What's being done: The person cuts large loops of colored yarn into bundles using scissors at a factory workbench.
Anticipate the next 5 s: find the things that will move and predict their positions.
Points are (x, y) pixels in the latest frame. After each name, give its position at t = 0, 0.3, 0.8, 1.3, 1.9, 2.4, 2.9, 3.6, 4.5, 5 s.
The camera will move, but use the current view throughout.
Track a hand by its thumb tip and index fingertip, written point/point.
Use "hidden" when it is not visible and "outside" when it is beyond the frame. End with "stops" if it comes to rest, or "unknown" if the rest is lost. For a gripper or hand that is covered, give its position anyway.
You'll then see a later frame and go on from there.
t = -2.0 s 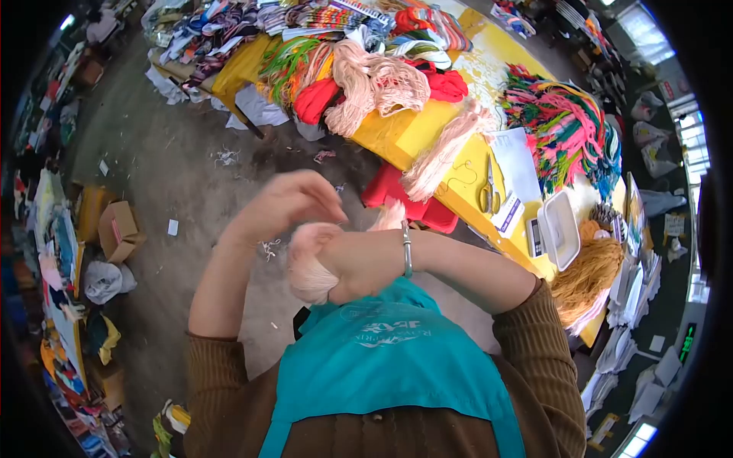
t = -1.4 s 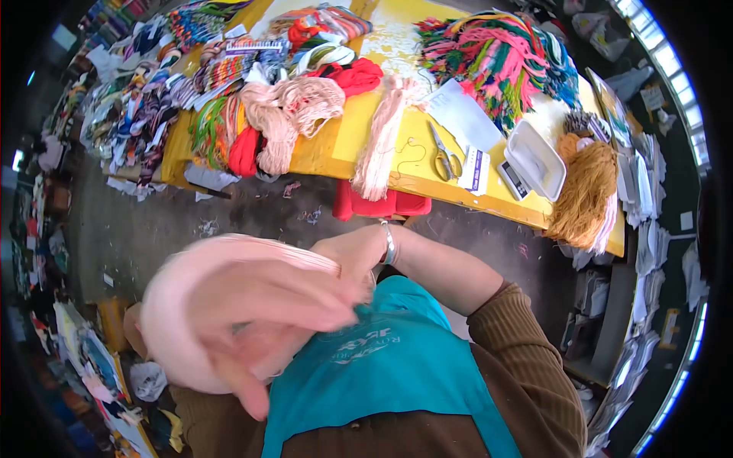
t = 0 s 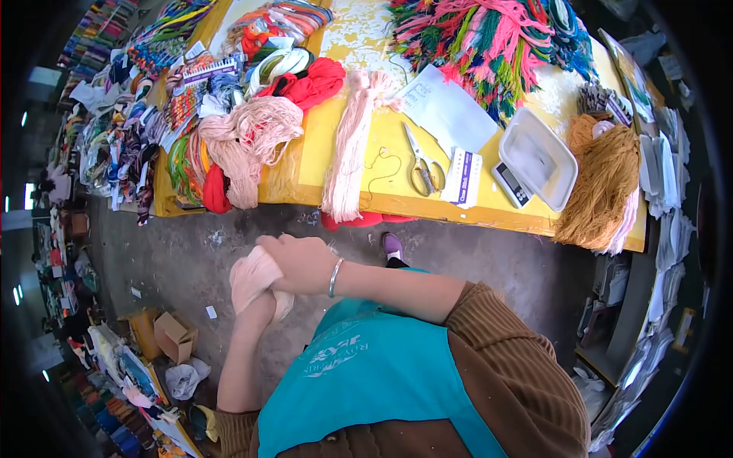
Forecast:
pale pink yarn bundle: (254, 278) (297, 274) (325, 244) (276, 207) (341, 170) (341, 170) (341, 170) (341, 170) hidden hidden
large peach yarn skein: (250, 137) (250, 137) (250, 137) (250, 137) (249, 135) (237, 138) (137, 108) (211, 263) (195, 384) (192, 411)
left hand: (261, 270)/(260, 259) (281, 287)/(285, 273) (271, 280)/(253, 233) (273, 203)/(234, 162) (245, 179)/(227, 180) (181, 161)/(185, 162) (29, 126)/(40, 96) (140, 364)/(135, 354) (205, 404)/(202, 404) (183, 440)/(181, 442)
right hand: (274, 283)/(262, 239) (295, 248)/(291, 251) (280, 298)/(256, 265) (257, 222)/(252, 198) (380, 163)/(381, 164) (382, 215)/(379, 219) (288, 139)/(278, 139) (208, 172)/(201, 164) (175, 434)/(160, 431) (155, 391)/(154, 391)

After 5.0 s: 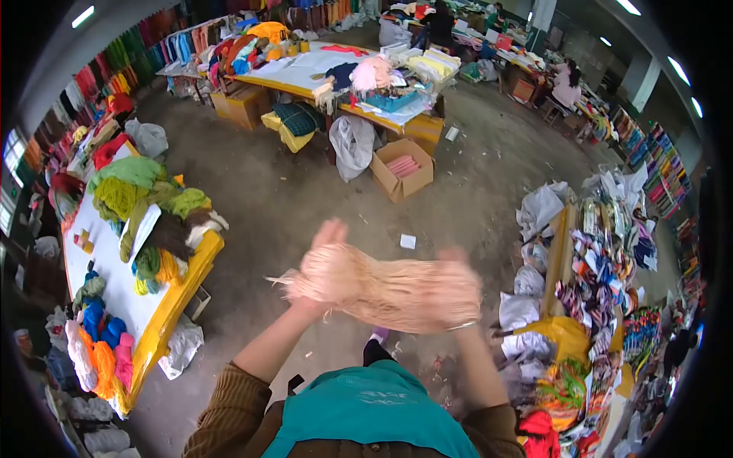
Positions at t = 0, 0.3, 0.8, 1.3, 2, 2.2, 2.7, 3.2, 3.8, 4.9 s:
large peach yarn skein: (384, 292) (378, 237) (343, 157) (317, 69) (320, 78) (330, 79) (335, 73) (348, 58) (353, 59) (356, 64)
small tan yarn skein: hidden hidden hidden hidden (346, 67) (346, 67) (346, 67) (346, 67) (358, 61) (344, 48)
left hand: (356, 267)/(344, 226) (311, 225)/(305, 206) (293, 165)/(286, 153) (284, 80)/(282, 77) (298, 59)/(298, 52) (298, 76)/(297, 74) (302, 78)/(302, 76) (330, 80)/(332, 77) (354, 65)/(353, 67) (348, 53)/(351, 54)
right hand: (460, 273)/(454, 253) (443, 239)/(447, 224) (400, 156)/(403, 145) (367, 53)/(375, 41) (375, 93)/(383, 95) (376, 86)/(380, 83) (376, 69)/(379, 66) (364, 40)/(366, 41) (375, 40)/(368, 42) (378, 42)/(374, 43)

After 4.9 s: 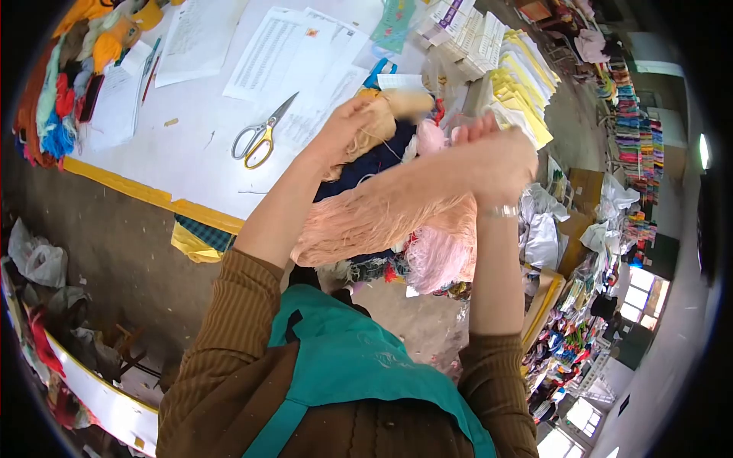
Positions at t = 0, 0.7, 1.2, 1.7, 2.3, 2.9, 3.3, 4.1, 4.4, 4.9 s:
large peach yarn skein: (412, 197) (509, 396) (519, 427) (510, 447) (476, 434) (466, 445) (467, 451) (486, 457) (484, 453) (479, 452)
small tan yarn skein: (373, 121) (453, 197) hidden hidden hidden hidden hidden hidden hidden hidden
left hand: (373, 114)/(378, 103) (464, 295)/(456, 305) (473, 442)/(467, 442) (499, 431)/(501, 426) (506, 427)/(512, 427) (493, 441)/(497, 437) (483, 452)/(479, 445) outside (488, 456)/(480, 453) (482, 453)/(478, 455)
right hand: (505, 134)/(487, 116) (560, 404)/(552, 403) (521, 420)/(540, 418) (516, 449)/(515, 450) (450, 456)/(448, 456) outside outside (481, 452)/(491, 451) (488, 451)/(488, 449) (455, 448)/(454, 449)

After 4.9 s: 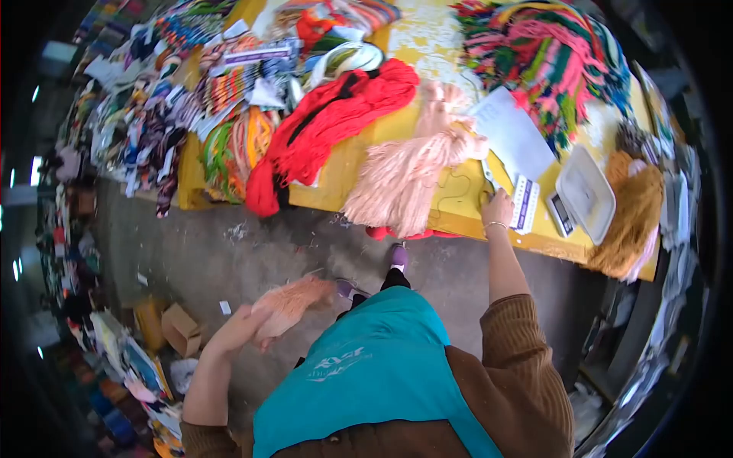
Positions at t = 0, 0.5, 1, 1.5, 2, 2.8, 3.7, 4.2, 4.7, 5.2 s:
large peach yarn skein: (292, 303) (236, 290) (215, 287) (221, 330) (221, 348) (219, 310) (248, 339) (251, 333) (252, 333) (150, 355)
yellow-handled scissors: (490, 185) (503, 208) (290, 317) (246, 345) (251, 351) (266, 342) (265, 357) (282, 351) (275, 311) (160, 330)
left hand: (271, 312)/(277, 329) (196, 284)/(216, 285) (176, 266)/(206, 275) (220, 347)/(237, 365) (210, 367)/(229, 378) (199, 312)/(214, 312) (249, 366)/(237, 370) (254, 371)/(254, 358) (247, 368)/(244, 354) (74, 291)/(84, 301)
right hand: (488, 198)/(499, 195) (503, 197)/(495, 208) (302, 313)/(291, 338) (252, 364)/(249, 359) (263, 387)/(248, 353) (273, 352)/(267, 361) (268, 378)/(269, 366) (285, 376)/(295, 360) (278, 328)/(290, 340) (170, 379)/(164, 349)

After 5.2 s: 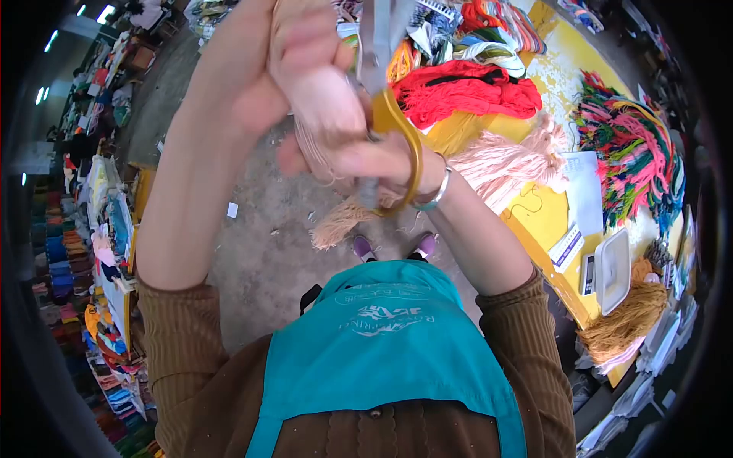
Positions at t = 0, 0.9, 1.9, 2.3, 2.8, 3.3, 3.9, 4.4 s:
large peach yarn skein: (326, 114) (331, 143) (365, 161) (372, 160) (349, 111) (315, 43) (290, 11) outside
yellow-handled scissors: (378, 97) (448, 167) (424, 193) (433, 172) (429, 206) (410, 179) (409, 187) (408, 179)
left hand: outside (386, 155)/(398, 105) (409, 177)/(425, 146) (404, 197)/(414, 153) outside/(312, 15) unknown
right hand: (329, 166)/(308, 139) (441, 187)/(438, 201) (418, 218)/(431, 218) (431, 195)/(441, 215) (419, 230)/(408, 209) (394, 202)/(402, 189) (395, 208)/(410, 169) (390, 206)/(412, 183)

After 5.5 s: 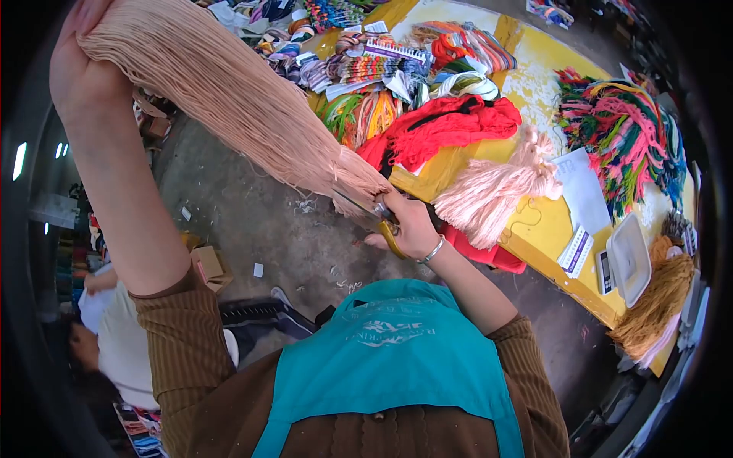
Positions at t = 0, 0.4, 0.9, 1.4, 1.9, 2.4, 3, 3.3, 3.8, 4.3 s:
large peach yarn skein: (235, 97) (233, 97) (228, 88) (219, 83) (225, 86) (228, 91) (231, 103) (248, 119) (272, 105) (278, 87)
yellow-handled scissors: (381, 214) (382, 213) (380, 203) (388, 206) (383, 199) (380, 196) (378, 203) (398, 203) (420, 235) (411, 226)
right hand: (368, 241)/(381, 210) (369, 237)/(383, 208) (366, 229)/(377, 197) (373, 231)/(389, 203) (367, 223)/(383, 196) (365, 222)/(380, 192) (364, 233)/(376, 199) (374, 234)/(388, 200) (409, 251)/(426, 239) (401, 239)/(419, 230)

